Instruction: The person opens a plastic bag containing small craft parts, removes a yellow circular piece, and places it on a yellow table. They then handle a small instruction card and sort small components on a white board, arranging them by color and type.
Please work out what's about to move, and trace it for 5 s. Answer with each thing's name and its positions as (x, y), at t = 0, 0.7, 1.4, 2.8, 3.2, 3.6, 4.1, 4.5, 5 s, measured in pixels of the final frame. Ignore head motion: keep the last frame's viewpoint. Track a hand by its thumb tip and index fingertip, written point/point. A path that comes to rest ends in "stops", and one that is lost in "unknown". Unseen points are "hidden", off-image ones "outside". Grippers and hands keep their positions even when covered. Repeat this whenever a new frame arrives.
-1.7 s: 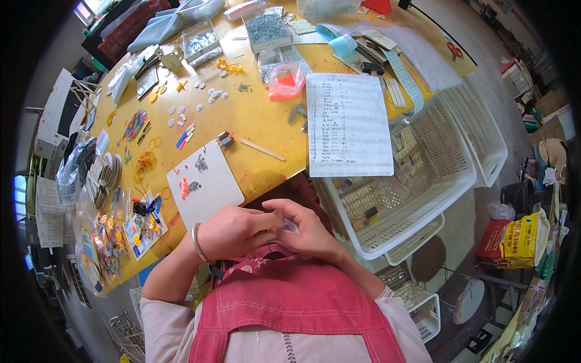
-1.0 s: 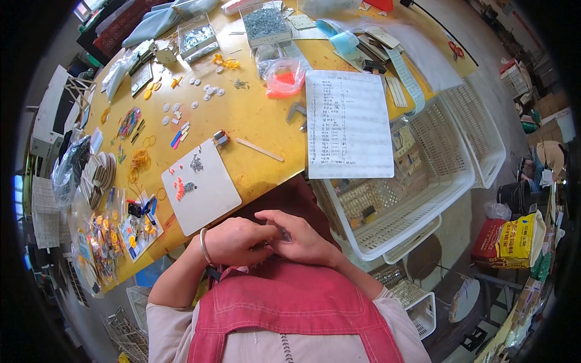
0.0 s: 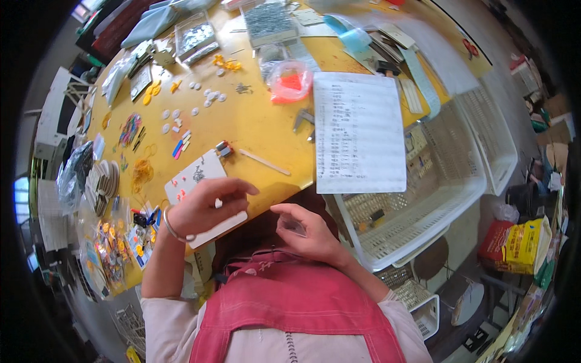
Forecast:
small clear plastic bag: (293, 225) (295, 217) (290, 218) (296, 219) (299, 226) (298, 235) (298, 234) (300, 233) (303, 235)
small white plastic gear: (166, 114) (173, 112) hidden (219, 119) hidden hidden hidden hidden hidden
left hand: (244, 205)/(252, 194) (174, 114)/(167, 113) (201, 114)/(198, 110) (220, 123)/(217, 117) (289, 226)/(293, 221) (290, 237)/(297, 231) (289, 237)/(294, 230) (293, 251)/(301, 243) (295, 248)/(302, 238)
right hand: (281, 232)/(274, 210) (280, 222)/(276, 200) (277, 226)/(272, 205) (283, 225)/(279, 204) (281, 227)/(276, 203) (280, 235)/(275, 208) (279, 237)/(275, 203) (277, 245)/(276, 208) (280, 244)/(278, 206)

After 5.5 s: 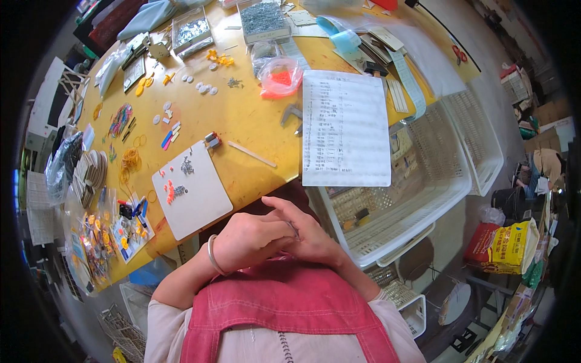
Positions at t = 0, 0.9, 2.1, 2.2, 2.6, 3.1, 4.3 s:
small clear plastic bag: (293, 232) (295, 239) (290, 221) (286, 220) (284, 218) (290, 213) (291, 214)
left hand: (285, 242)/(287, 239) (291, 253)/(284, 247) (227, 119)/(231, 116) (217, 85)/(219, 83) (220, 48)/(221, 49) (227, 41)/(228, 43) (233, 38)/(231, 35)
right hand: (271, 242)/(266, 201) (273, 248)/(267, 222) (274, 224)/(273, 209) (273, 225)/(272, 210) (271, 223)/(270, 209) (276, 216)/(276, 204) (278, 218)/(277, 209)

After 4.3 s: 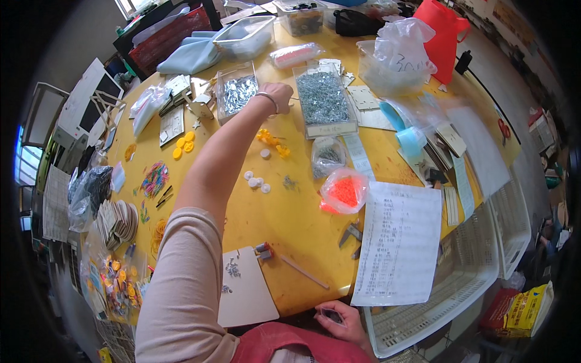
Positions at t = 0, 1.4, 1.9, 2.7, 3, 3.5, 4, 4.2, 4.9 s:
small clear plastic bag: (331, 316) (329, 331) (323, 324) (327, 311) (325, 313) (323, 324) (327, 338) (327, 340) (320, 344)
left hand: (285, 107)/(283, 102) (315, 312)/(319, 309) (230, 94)/(229, 94) (250, 98)/(247, 100) (245, 95)/(242, 97) (238, 78)/(235, 80) (330, 347)/(327, 342) (326, 343)/(325, 338) (319, 345)/(321, 340)
right hand: (318, 319)/(318, 309) (314, 341)/(313, 326) (307, 329)/(307, 313) (312, 317)/(310, 302) (309, 318)/(309, 303) (305, 327)/(305, 312) (306, 336)/(309, 326) stops

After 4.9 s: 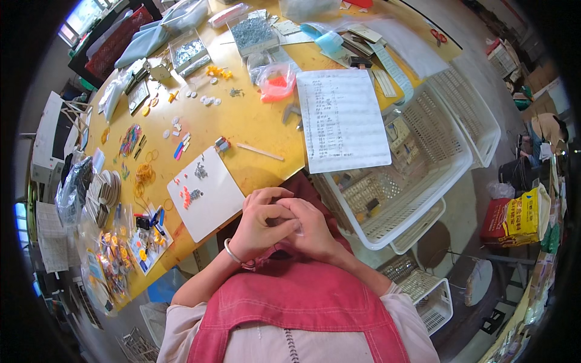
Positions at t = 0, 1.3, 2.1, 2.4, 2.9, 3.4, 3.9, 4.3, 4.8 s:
small clear plastic bag: (295, 225) (284, 215) (289, 207) stops
left hand: (293, 226)/(294, 220) (295, 231)/(291, 224) (230, 100)/(227, 95) (230, 99)/(228, 98) (227, 104)/(225, 104) (225, 110)/(222, 108) stops
right hand: (281, 225)/(278, 204) (273, 224)/(273, 203) (277, 214)/(278, 196) (277, 211)/(276, 194) stops

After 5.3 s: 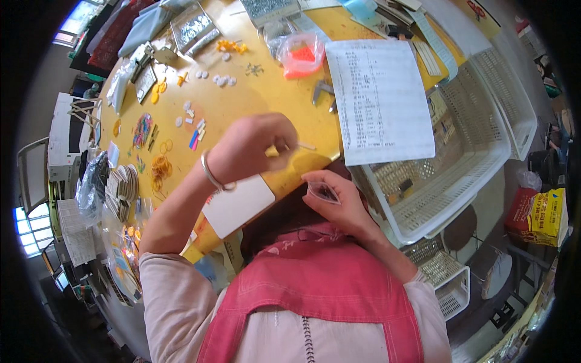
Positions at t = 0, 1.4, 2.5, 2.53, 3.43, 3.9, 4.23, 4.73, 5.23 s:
small clear plastic bag: (323, 192) (349, 208) (349, 205) (349, 205) (341, 201) (347, 202) (316, 215) (261, 233) (219, 245)
flat wooden stick: (306, 146) (306, 146) (306, 146) (306, 146) (306, 146) (306, 146) (306, 146) (273, 136) (283, 136)
left hand: (284, 154)/(285, 148) (345, 208)/(345, 200) (351, 229)/(352, 225) (351, 229)/(352, 225) (346, 226)/(347, 223) (330, 229)/(332, 206) (337, 230)/(329, 197) (280, 233)/(278, 227) (231, 233)/(223, 229)
right hand: (306, 200)/(306, 181) (330, 209)/(329, 188) (334, 207)/(334, 185) (334, 207)/(333, 185) (329, 204)/(331, 190) (330, 206)/(339, 189) (297, 226)/(307, 200) (302, 144)/(296, 134) (310, 137)/(305, 135)

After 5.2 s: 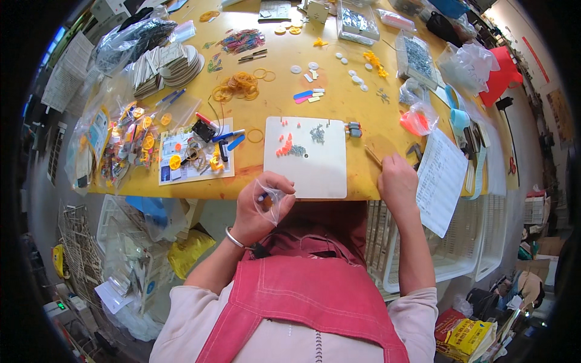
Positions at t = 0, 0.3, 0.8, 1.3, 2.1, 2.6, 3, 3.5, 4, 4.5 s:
small clear plastic bag: (268, 201) (278, 205) (276, 198) (282, 190) (280, 182) stops
flat wooden stick: (374, 157) (345, 127) (334, 141) (315, 144) (314, 140) (324, 141) (341, 139) (338, 148) stops
left hand: (293, 199)/(288, 190) (297, 200)/(293, 189) (296, 193)/(292, 185) (295, 186)/(293, 181) (296, 177)/(292, 174) stops
right hand: (385, 172)/(385, 168) (360, 151)/(360, 145) (355, 155)/(355, 156) (328, 161)/(329, 155) (327, 156)/(330, 154) (334, 159)/(338, 157) (351, 157)/(354, 155) (356, 161)/(358, 160) (357, 168)/(359, 165) (352, 160)/(354, 159)

